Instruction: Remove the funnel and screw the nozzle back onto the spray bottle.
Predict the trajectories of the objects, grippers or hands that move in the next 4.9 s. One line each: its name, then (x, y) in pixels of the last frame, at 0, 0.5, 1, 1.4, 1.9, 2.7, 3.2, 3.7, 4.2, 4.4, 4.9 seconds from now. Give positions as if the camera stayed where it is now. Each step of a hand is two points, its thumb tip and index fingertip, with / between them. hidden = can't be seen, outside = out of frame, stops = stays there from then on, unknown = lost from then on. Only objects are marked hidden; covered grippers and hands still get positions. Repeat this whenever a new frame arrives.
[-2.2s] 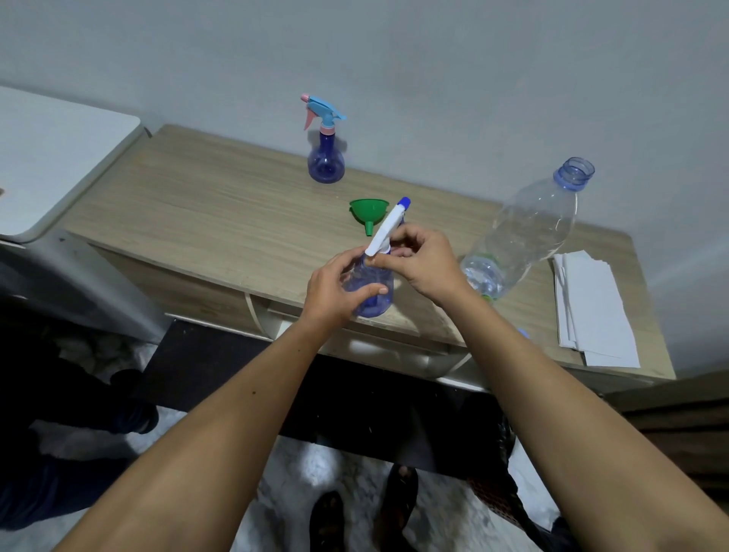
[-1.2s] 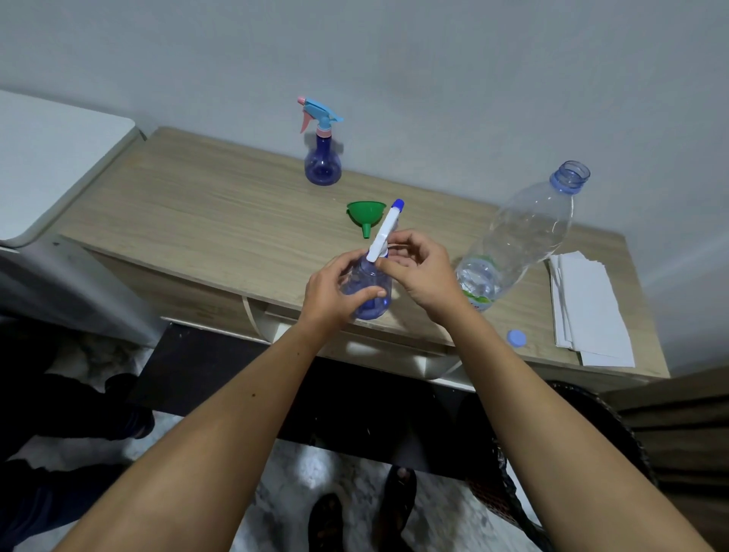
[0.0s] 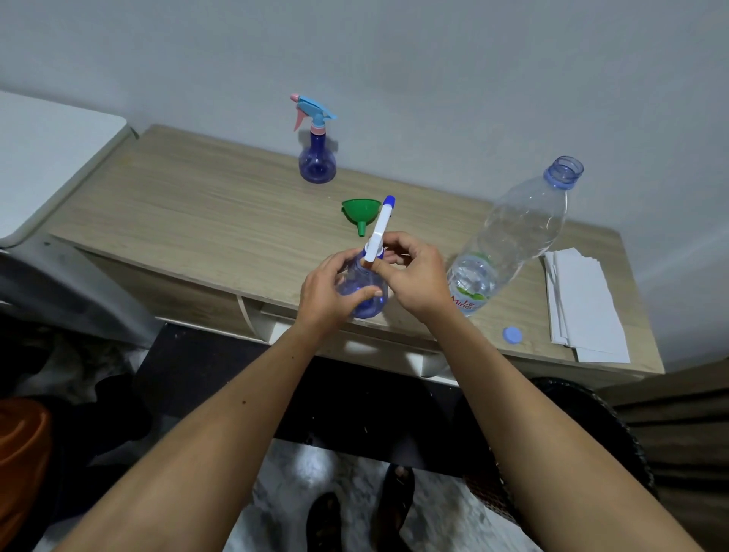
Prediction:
tall blue spray bottle with white nozzle: (364, 285) (361, 280) (347, 282) (332, 308) (322, 314) (324, 319) (329, 318) (342, 291) (353, 257) (355, 241) (363, 137)
left hand: (379, 292)/(361, 255) (369, 302)/(338, 247) (270, 261)/(246, 237) (265, 252)/(242, 224) (264, 253)/(243, 223) (265, 252)/(243, 223) (265, 252)/(244, 224) (273, 264)/(252, 237) (358, 296)/(346, 249) (361, 280)/(346, 239) (374, 178)/(347, 140)
right hand: (367, 264)/(374, 243) (361, 256)/(389, 211) (343, 239)/(356, 213) (316, 251)/(315, 246) (304, 256)/(308, 259) (305, 258)/(304, 268) (310, 258)/(310, 267) (335, 247)/(342, 226) (369, 229)/(364, 217) (369, 207)/(367, 200) (385, 105)/(388, 95)

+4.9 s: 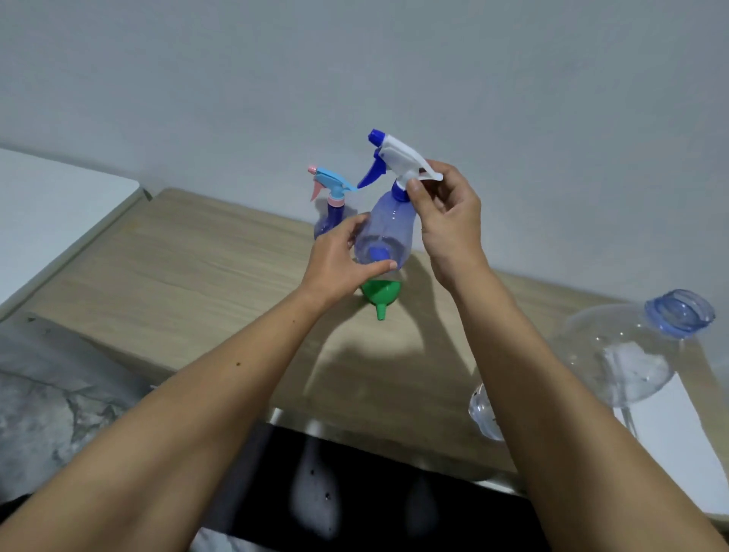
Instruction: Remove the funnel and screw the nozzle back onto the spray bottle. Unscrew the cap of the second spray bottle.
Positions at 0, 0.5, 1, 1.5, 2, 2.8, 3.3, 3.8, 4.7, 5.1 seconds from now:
round purple spray bottle: (329, 223) (329, 223) (329, 223) (329, 223) (331, 232) (326, 241) (325, 306) (347, 368) (343, 366) (349, 375)
light blue and pink spray nozzle: (331, 182) (331, 182) (331, 182) (331, 182) (331, 182) (325, 192) (325, 257) (354, 327) (350, 330) (354, 349)
left hand: (399, 266)/(367, 219) (398, 256)/(375, 223) (396, 264)/(371, 232) (368, 265)/(347, 235) (345, 252)/(314, 216) (340, 260)/(316, 225) (336, 332)/(310, 291) (360, 400)/(336, 351) (349, 399)/(331, 352) (354, 413)/(336, 368)
right hand: (415, 189)/(418, 178) (406, 191)/(412, 184) (400, 202)/(401, 196) (399, 222)/(416, 215) (342, 225)/(354, 208) (330, 215)/(338, 203) (331, 287)/(340, 271) (354, 357)/(366, 336) (351, 346)/(356, 336) (352, 359)/(370, 350)

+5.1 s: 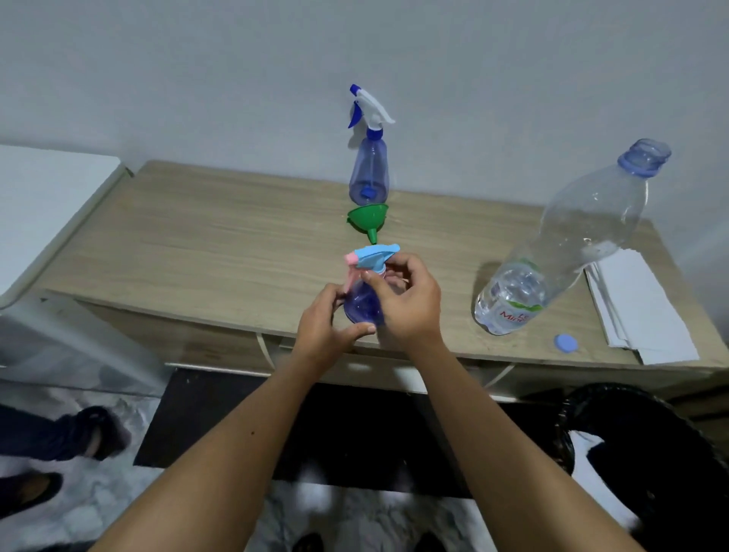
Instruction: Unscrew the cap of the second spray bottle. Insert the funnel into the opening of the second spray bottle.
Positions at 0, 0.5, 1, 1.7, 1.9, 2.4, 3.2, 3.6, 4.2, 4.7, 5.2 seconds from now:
light blue and pink spray nozzle: (371, 257) (374, 265) (375, 265) (380, 262) (376, 250) (423, 170) (410, 292) stops
right hand: (368, 275)/(382, 265) (377, 283)/(377, 260) (373, 284)/(380, 265) (378, 285)/(383, 265) (372, 272)/(383, 254) (413, 200)/(438, 189) (405, 304)/(421, 308) (404, 305)/(424, 303) (376, 236)/(389, 221) (373, 223)/(372, 208) (390, 226)/(394, 216)

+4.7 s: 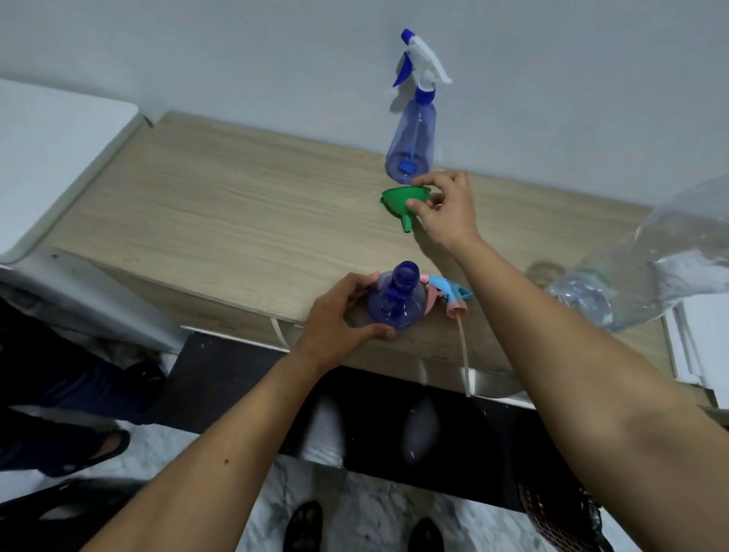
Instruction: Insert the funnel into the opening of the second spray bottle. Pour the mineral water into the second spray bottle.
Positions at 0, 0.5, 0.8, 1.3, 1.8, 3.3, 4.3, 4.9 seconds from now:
green funnel: (403, 203) (418, 198) (447, 204) (433, 247) (417, 255) stops
large clear mineral water bottle: (661, 256) (661, 256) (661, 256) (661, 256) (661, 256) (675, 265) (611, 304) (552, 374)
right hand: (410, 205)/(412, 188) (433, 214)/(439, 202) (463, 232)/(475, 220) (446, 282)/(456, 272) (435, 291)/(438, 281) (583, 273)/(704, 282) (558, 308)/(646, 281) (516, 378)/(568, 324)

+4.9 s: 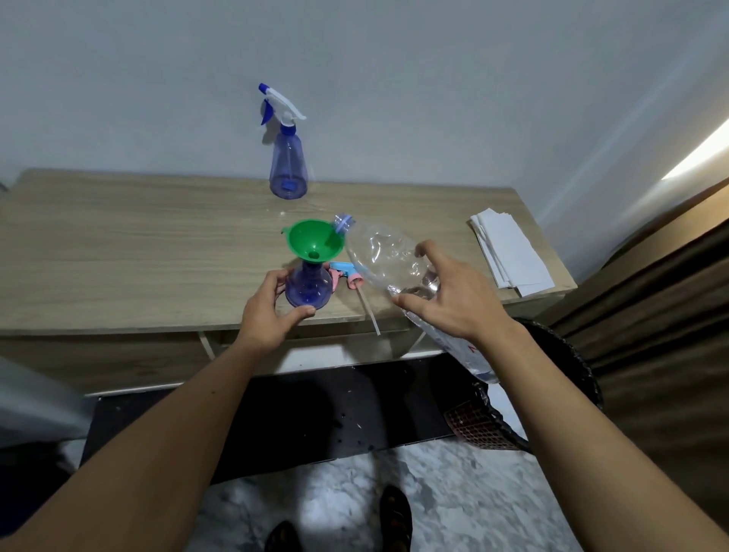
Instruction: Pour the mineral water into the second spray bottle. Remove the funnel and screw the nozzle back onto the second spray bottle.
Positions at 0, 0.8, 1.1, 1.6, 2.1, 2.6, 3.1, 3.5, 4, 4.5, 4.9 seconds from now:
green funnel: (314, 241) (314, 241) (314, 241) (314, 241) (314, 241) (314, 241) (314, 241) (314, 241) (314, 241) (314, 239) (327, 221)
large clear mineral water bottle: (412, 285) (433, 283) (435, 280) (433, 278) (420, 280) (448, 226) (440, 195) (438, 189) stops
right hand: (396, 296)/(415, 256) (413, 298)/(425, 254) (412, 297)/(423, 250) (412, 296)/(425, 250) (402, 296)/(429, 256) (420, 239)/(460, 214) (415, 207)/(449, 195) (413, 206)/(445, 190) (390, 250)/(400, 241) (325, 268)/(324, 257) (340, 246)/(343, 242)

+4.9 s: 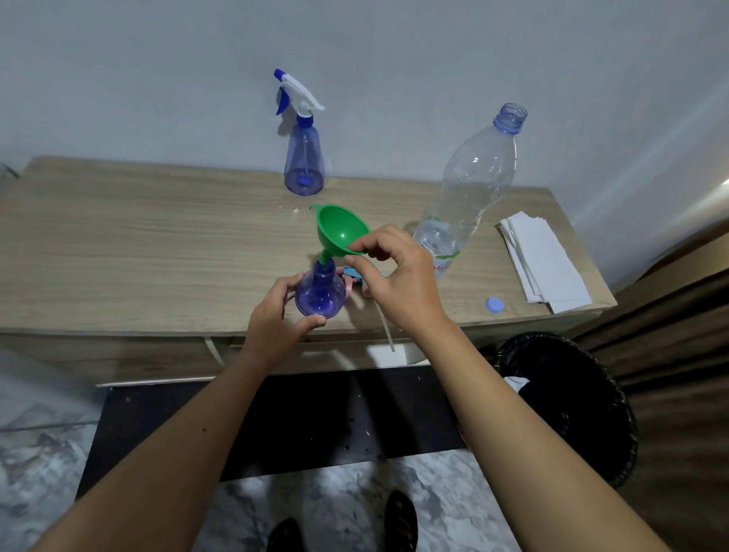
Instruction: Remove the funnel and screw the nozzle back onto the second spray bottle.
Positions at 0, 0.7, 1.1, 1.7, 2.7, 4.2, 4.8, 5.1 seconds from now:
light blue and pink spray nozzle: (352, 275) (352, 275) (352, 275) (361, 277) (376, 189) (318, 250) (322, 245) (327, 245)
green funnel: (341, 231) (355, 226) (346, 236) (337, 226) stops
right hand: (354, 257)/(357, 253) (365, 247)/(373, 248) (359, 253)/(364, 250) (360, 284)/(375, 271) (354, 220)/(380, 184) (315, 273)/(323, 254) (309, 278)/(331, 261) (312, 281)/(331, 265)

